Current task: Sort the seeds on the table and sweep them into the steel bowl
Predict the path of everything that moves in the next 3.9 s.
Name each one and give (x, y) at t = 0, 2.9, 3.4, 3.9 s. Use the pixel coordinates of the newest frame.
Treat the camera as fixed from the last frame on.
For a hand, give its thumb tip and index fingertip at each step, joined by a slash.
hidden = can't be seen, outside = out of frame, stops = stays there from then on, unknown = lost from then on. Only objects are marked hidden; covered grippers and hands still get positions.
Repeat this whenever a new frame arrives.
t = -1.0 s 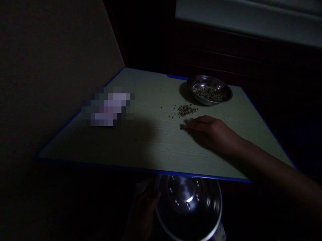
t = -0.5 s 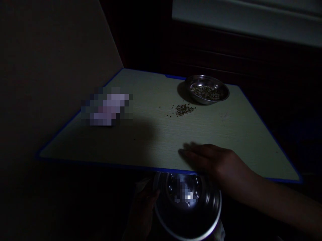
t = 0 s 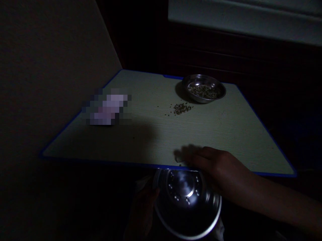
small clear plastic bag: (180, 158) (176, 128) (184, 128) (189, 128)
loose pile of seeds: (181, 108) (170, 118) (172, 120) (173, 121)
right hand: (198, 169)/(179, 158) (185, 136)/(173, 129) (196, 129)/(187, 125) (196, 130)/(193, 128)

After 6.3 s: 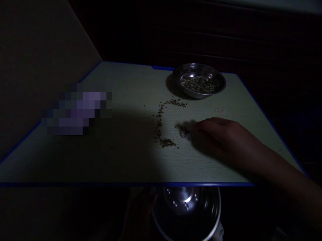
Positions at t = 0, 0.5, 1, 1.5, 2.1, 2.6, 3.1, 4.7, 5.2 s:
small clear plastic bag: (187, 132) (197, 134) (189, 136) (199, 132) (193, 139) (192, 139) (191, 138) (203, 126) (203, 131)
left hand: (156, 194)/(156, 196) (156, 193)/(157, 193) (156, 194)/(157, 191) (156, 193)/(156, 192) (159, 193)/(159, 198) (159, 192)/(160, 191) (158, 192)/(157, 193) (157, 193)/(157, 191) (159, 191)/(158, 193)
right hand: (203, 138)/(193, 133) (207, 137)/(197, 133) (205, 142)/(194, 138) (211, 134)/(199, 130) (207, 139)/(195, 138) (205, 142)/(198, 140) (200, 140)/(198, 142) (211, 126)/(207, 122) (204, 128)/(201, 125)

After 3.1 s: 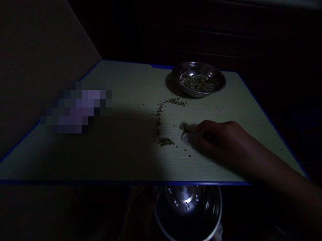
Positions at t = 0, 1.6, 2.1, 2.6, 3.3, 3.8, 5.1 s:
small clear plastic bag: (190, 137) (202, 125) (202, 130) (203, 134) (220, 121) (206, 143) (210, 115)
right hand: (199, 139)/(197, 140) (210, 125)/(206, 120) (203, 126)/(200, 124) (206, 125)/(204, 121) (217, 118)/(220, 116) (204, 132)/(202, 129) (221, 118)/(217, 111)

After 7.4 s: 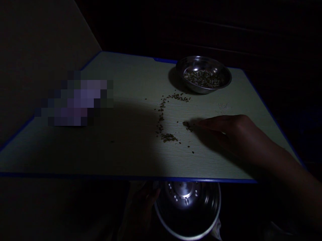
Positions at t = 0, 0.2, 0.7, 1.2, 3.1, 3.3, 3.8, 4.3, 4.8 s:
small clear plastic bag: (198, 125) (198, 126) (199, 131) (199, 136) (193, 134) (192, 137) (201, 130) (194, 138) (207, 126)

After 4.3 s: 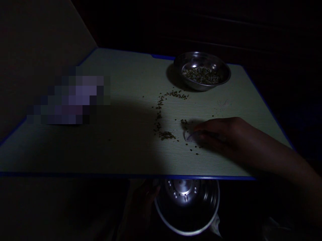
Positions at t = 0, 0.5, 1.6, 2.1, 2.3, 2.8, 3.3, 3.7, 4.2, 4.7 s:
small clear plastic bag: (192, 135) (205, 124) (216, 115) (195, 123) (195, 123) (186, 126) (190, 123) (189, 124) (192, 124) (190, 129)
right hand: (203, 138)/(194, 140) (212, 126)/(207, 123) (219, 117)/(216, 112) (206, 128)/(195, 121) (206, 129)/(194, 120) (201, 131)/(189, 122) (204, 129)/(191, 120) (206, 129)/(192, 121) (205, 130)/(191, 122) (208, 134)/(191, 128)

